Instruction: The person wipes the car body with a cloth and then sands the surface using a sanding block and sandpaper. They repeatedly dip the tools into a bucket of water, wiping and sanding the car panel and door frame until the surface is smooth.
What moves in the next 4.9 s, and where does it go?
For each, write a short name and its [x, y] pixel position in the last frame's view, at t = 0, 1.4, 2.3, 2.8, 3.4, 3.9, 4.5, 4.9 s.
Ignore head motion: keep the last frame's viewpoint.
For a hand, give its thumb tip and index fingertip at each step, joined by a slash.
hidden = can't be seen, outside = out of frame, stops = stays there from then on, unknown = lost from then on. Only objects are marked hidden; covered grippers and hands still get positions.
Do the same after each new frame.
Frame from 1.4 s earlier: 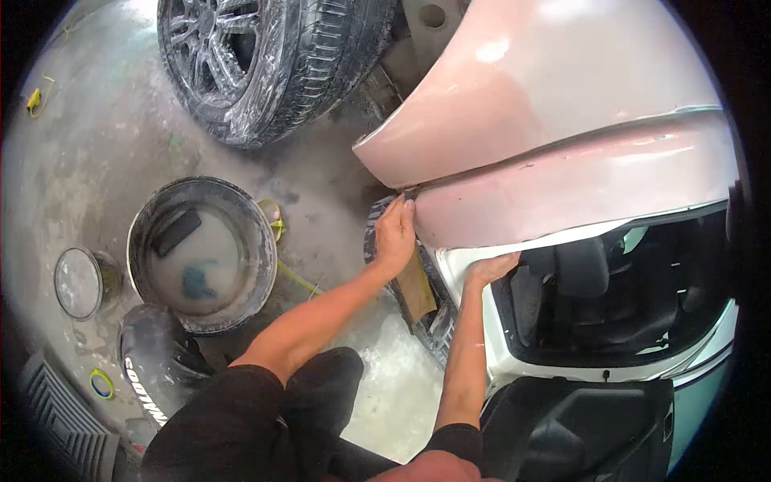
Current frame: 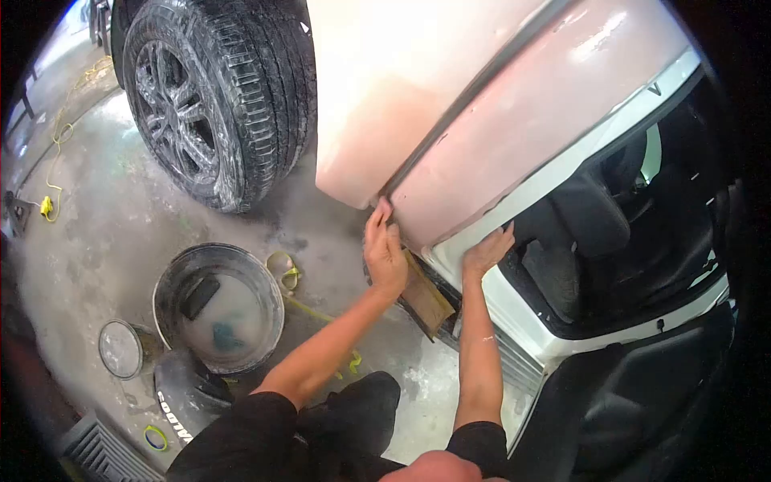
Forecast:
dark grey piece of sandpaper: [384, 205] [387, 213] [391, 214] [400, 180] [401, 183] [406, 174] [394, 185] [389, 193]
left hand: [392, 223]/[387, 201] [399, 231]/[387, 204] [400, 237]/[389, 207] [403, 216]/[400, 183] [403, 211]/[404, 180] [413, 204]/[414, 172] [394, 202]/[396, 176] [388, 208]/[390, 186]

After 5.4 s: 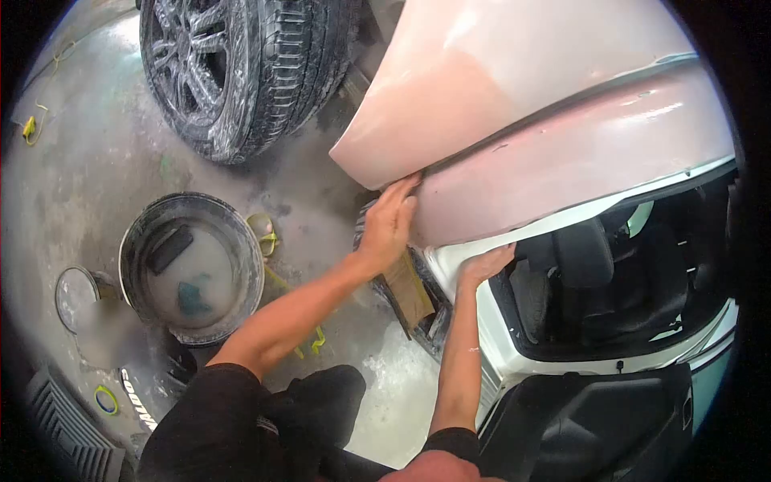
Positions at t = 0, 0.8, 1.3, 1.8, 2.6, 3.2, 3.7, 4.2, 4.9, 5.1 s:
dark grey piece of sandpaper: [414, 183] [394, 192] [396, 192] [442, 172] [455, 174] [464, 173] [445, 193] [433, 183] [378, 205] [363, 218]
left hand: [410, 198]/[413, 178] [387, 215]/[392, 199] [396, 211]/[399, 189] [428, 202]/[439, 173] [452, 200]/[461, 172] [450, 203]/[459, 172] [447, 213]/[452, 186] [424, 206]/[432, 184] [382, 217]/[382, 219] [356, 231]/[352, 245]

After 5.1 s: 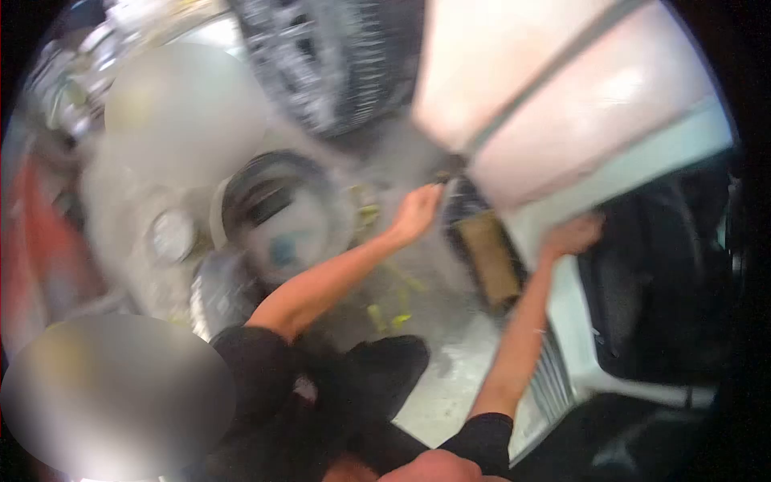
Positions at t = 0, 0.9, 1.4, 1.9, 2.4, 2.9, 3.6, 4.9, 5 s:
dark grey piece of sandpaper: [445, 176] [295, 213] [312, 217] [285, 229] [290, 231] [473, 151] [495, 152] [505, 150] [495, 154]
left hand: [437, 186]/[435, 203] [314, 200]/[318, 212] [318, 176]/[311, 161] [320, 169]/[307, 159] stops
right hand: [583, 213]/[597, 213] [285, 225]/[305, 188] [309, 234]/[315, 216] [275, 223]/[272, 207] [277, 232]/[278, 227] [464, 179]/[459, 148] [485, 169]/[488, 133] [498, 177]/[490, 130] [499, 189]/[485, 143]

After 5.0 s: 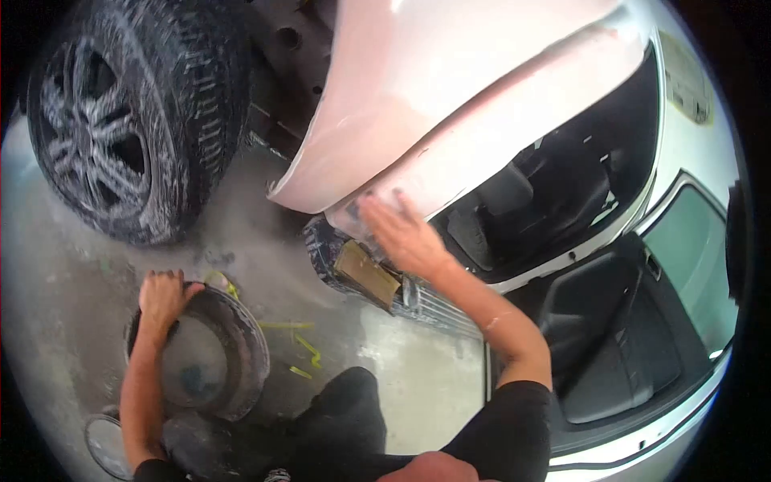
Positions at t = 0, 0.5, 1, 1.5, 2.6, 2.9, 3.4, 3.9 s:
dark grey piece of sandpaper: [373, 213] [379, 215] [393, 198] [340, 223] [374, 217] [357, 227] [367, 216] [319, 261]
right hand: [386, 239]/[363, 208] [387, 233]/[370, 200] [413, 219]/[403, 179] [361, 242]/[338, 218] [389, 230]/[364, 202] [364, 238]/[342, 214] [371, 237]/[347, 210] [334, 282]/[314, 252]

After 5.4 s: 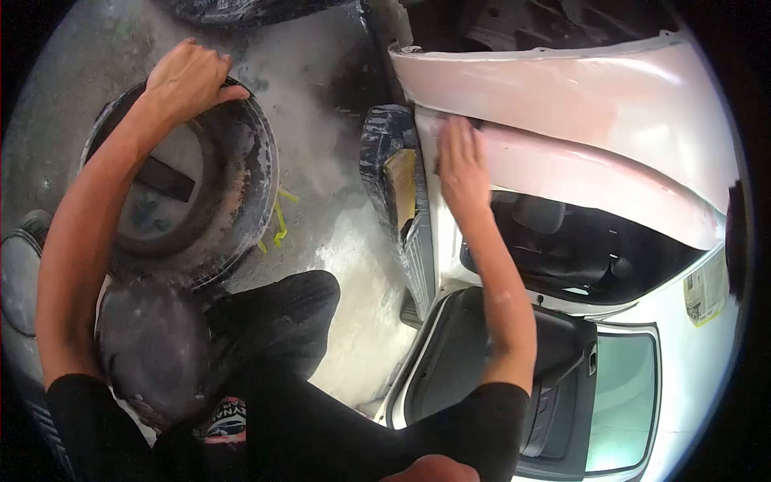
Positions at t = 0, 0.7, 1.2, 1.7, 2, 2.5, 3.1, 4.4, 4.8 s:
dark grey piece of sandpaper: [458, 140] [470, 149] [444, 134] [507, 163] [508, 154] [513, 155] [556, 175] [241, 164] [245, 169]
left hand: [239, 94]/[209, 73] [244, 91]/[212, 71] [244, 92]/[211, 71] [243, 92]/[211, 70] [246, 91]/[211, 71] [241, 94]/[210, 71] [248, 94]/[212, 71] [525, 183]/[548, 153] [478, 154]/[479, 115]
right hand: [445, 160]/[443, 125] [455, 170]/[456, 135] [433, 163]/[430, 128] [482, 174]/[500, 141] [483, 163]/[502, 133] [484, 160]/[507, 132] [526, 184]/[553, 151] [234, 195]/[243, 163] [239, 189]/[244, 160]

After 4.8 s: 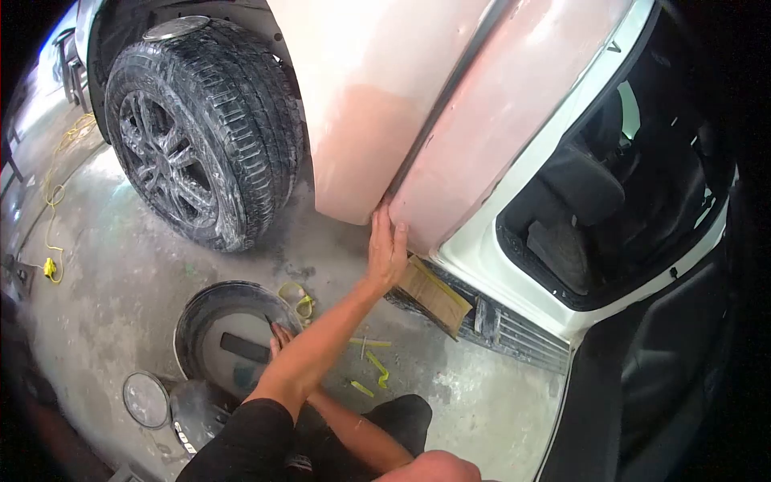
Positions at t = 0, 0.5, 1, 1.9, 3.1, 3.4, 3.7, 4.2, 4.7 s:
dark grey piece of sandpaper: [275, 329] [273, 329] [269, 341] [284, 346] [262, 329] [257, 325] [387, 171] [505, 43] [447, 121]
left hand: [404, 224]/[383, 197] [400, 236]/[381, 212] [400, 241]/[382, 217] [237, 288]/[224, 289] [280, 280]/[263, 276] [278, 280]/[261, 278] [279, 283]/[263, 276] stops
right hand: [272, 341]/[275, 324] [272, 338]/[274, 324] [267, 349]/[269, 338] [278, 361]/[283, 335] [251, 350]/[250, 346] [256, 334]/[255, 325] [403, 240]/[356, 176] [520, 81]/[473, 39] [436, 160]/[425, 129]

